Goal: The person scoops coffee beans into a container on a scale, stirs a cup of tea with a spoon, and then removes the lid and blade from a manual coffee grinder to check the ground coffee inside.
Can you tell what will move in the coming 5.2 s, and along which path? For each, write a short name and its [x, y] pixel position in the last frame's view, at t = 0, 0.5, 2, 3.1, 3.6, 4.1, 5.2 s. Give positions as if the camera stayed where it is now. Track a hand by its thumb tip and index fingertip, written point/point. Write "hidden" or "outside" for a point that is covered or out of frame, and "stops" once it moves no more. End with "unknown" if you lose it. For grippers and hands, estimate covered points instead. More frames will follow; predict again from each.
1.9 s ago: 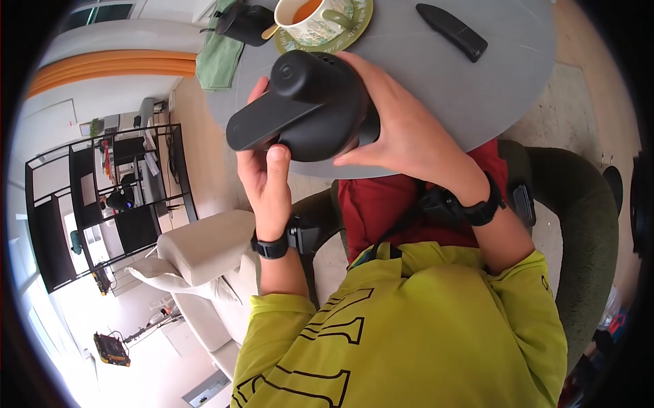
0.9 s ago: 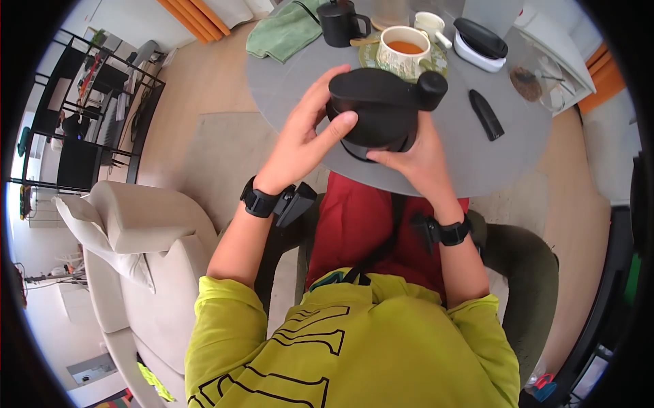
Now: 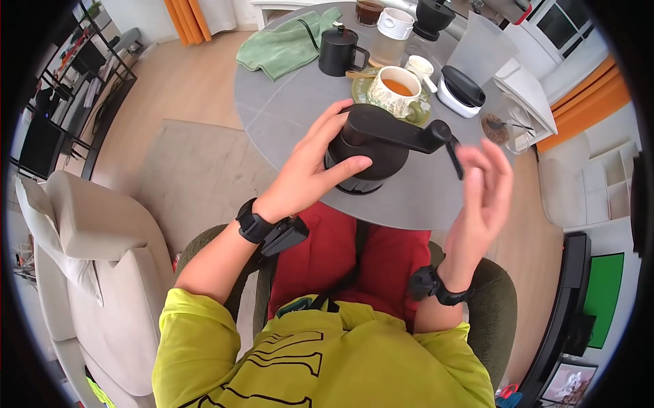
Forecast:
left hand: [363, 163]/[360, 110] [367, 162]/[362, 118] [362, 163]/[361, 113] [363, 164]/[359, 110] [363, 164]/[359, 109] [365, 164]/[361, 113] [366, 163]/[362, 124]
right hand: [468, 170]/[485, 140] [455, 168]/[472, 134] [464, 178]/[480, 149] [441, 175]/[465, 139] [465, 177]/[482, 145] [465, 176]/[487, 145] [446, 182]/[473, 146]

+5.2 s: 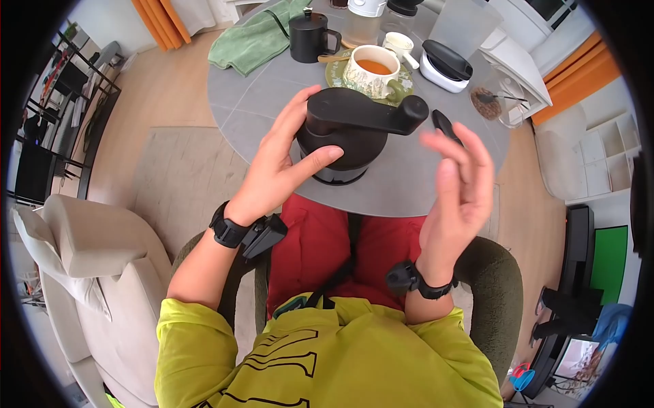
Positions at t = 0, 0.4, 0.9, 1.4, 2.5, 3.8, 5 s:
right hand: [428, 166]/[457, 122] [433, 168]/[457, 128] [422, 157]/[455, 111] [426, 166]/[451, 124] [424, 180]/[446, 134] [490, 114]/[497, 95] [438, 156]/[454, 113]

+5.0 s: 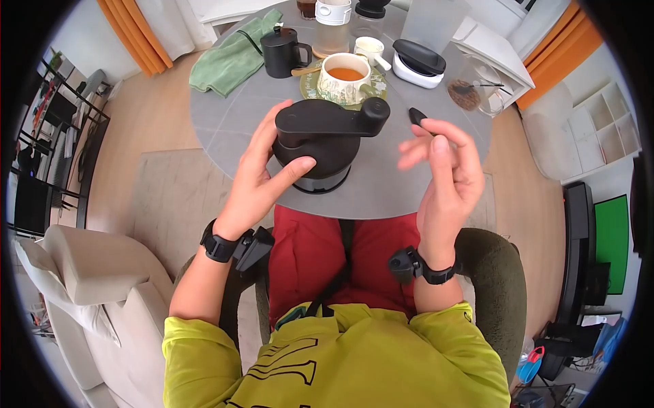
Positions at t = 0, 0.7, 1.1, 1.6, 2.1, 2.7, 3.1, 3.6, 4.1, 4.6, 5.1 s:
right hand: [406, 153]/[419, 108] [398, 168]/[412, 119] [478, 152]/[479, 134] [539, 136]/[550, 123] [389, 183]/[420, 106] [392, 165]/[412, 112] [388, 181]/[409, 126] [378, 188]/[399, 132] [319, 191]/[359, 114] [314, 192]/[351, 119] [315, 190]/[348, 126]

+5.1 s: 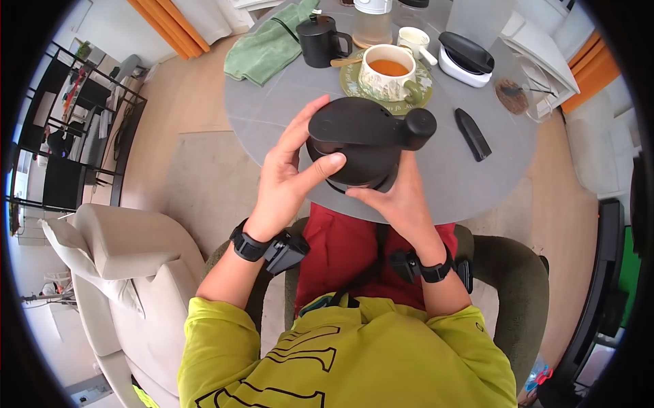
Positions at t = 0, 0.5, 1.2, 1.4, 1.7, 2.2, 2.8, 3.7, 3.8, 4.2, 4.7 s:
black grinder lid with crank handle: [358, 137] [359, 139] [247, 81] [253, 93] [269, 97] [271, 96] [266, 93] [266, 86] stops
translucent dark grinder container: [360, 185] [363, 180] [355, 147] [355, 146] [355, 147] [354, 148] [363, 147] [367, 152] [371, 152] [378, 154] [378, 154]
metal grinder blade with black shaft: hidden hidden [353, 151] [353, 152] [353, 151] [353, 152] [361, 152] [366, 156] [367, 156] [375, 159] [379, 161]
left hand: [341, 160]/[337, 120] [339, 163]/[339, 120] [236, 102]/[224, 81] [245, 105]/[236, 93] [263, 108]/[251, 95] [267, 109]/[253, 94] [263, 110]/[245, 92] [277, 115]/[268, 85] [334, 156]/[347, 138] [362, 157]/[376, 144] [367, 160]/[385, 144]
right hand: [351, 193]/[389, 126] [352, 192]/[388, 120] [351, 192]/[390, 117] [351, 192]/[390, 117] [351, 192]/[391, 118] [351, 192]/[393, 117] [357, 193]/[399, 119] [365, 197]/[408, 123] stops

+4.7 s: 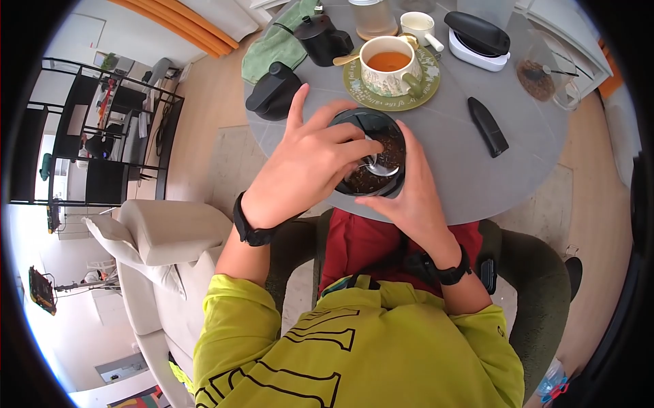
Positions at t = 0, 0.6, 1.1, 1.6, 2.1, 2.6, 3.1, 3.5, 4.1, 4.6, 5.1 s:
translucent dark grinder container: [374, 155] [374, 155] [365, 157] [361, 153] [360, 153] [350, 186] [376, 203] [351, 217] [368, 202] [351, 221] [388, 181]
metal grinder blade with black shaft: [373, 163] [372, 160] [355, 134] [299, 122] stops
left hand: [354, 165]/[370, 149] [358, 162]/[368, 145] [316, 140]/[319, 123] [288, 124]/[286, 113] [280, 136]/[269, 95] [322, 232]/[298, 141] [320, 246]/[311, 158] [323, 244]/[313, 169] [314, 250]/[293, 149] [311, 247]/[309, 176] [310, 236]/[305, 164]
right hand: [362, 198]/[401, 123] [362, 199]/[401, 123] [361, 199]/[401, 122] [359, 198]/[400, 124] [357, 199]/[398, 123] [342, 235]/[394, 138] [360, 258]/[414, 161] [344, 269]/[378, 167] [354, 247]/[420, 158] [345, 271]/[379, 170] [361, 239]/[430, 152]

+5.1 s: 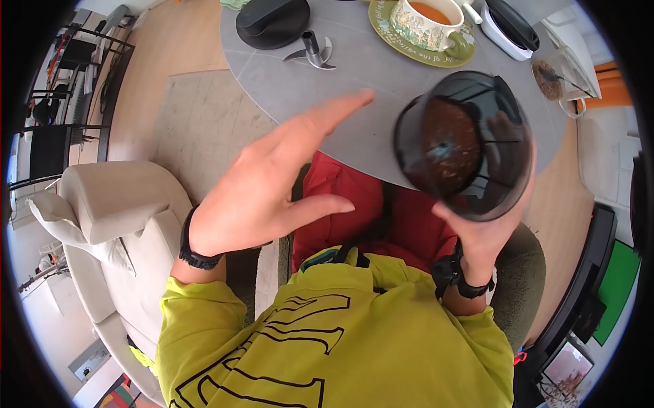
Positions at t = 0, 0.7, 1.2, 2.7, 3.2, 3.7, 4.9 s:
translucent dark grinder container: [463, 145] [426, 184] [420, 189] [435, 173] [423, 181] [433, 240] [417, 101]
left hand: [345, 208]/[362, 99] [345, 212]/[367, 114] [347, 217]/[367, 123] [351, 234]/[370, 113] [348, 208]/[369, 103] [351, 274]/[379, 145] [291, 69]/[293, 37]
right hand: [417, 213]/[511, 126] [399, 249]/[478, 132] [401, 249]/[469, 133] [401, 239]/[489, 131] [397, 235]/[484, 132] [450, 256]/[472, 159] [398, 154]/[462, 80]

